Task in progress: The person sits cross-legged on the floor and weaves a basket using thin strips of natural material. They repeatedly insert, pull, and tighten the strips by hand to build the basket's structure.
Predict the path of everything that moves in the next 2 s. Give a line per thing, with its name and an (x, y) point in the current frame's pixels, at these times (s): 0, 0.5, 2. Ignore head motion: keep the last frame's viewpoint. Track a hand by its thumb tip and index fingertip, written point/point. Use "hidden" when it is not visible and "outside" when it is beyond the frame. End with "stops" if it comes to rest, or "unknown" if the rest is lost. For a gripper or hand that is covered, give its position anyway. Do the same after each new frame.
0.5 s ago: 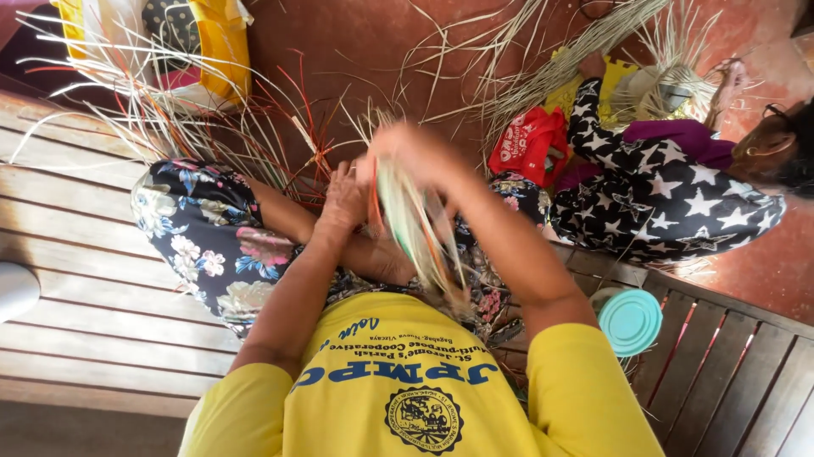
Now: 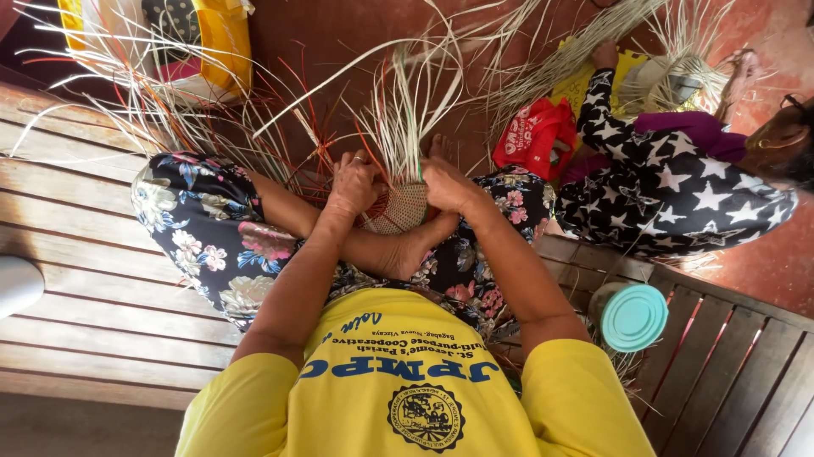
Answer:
right hand: (429, 191)/(417, 189) (398, 197)/(405, 191) (382, 177)/(399, 174)

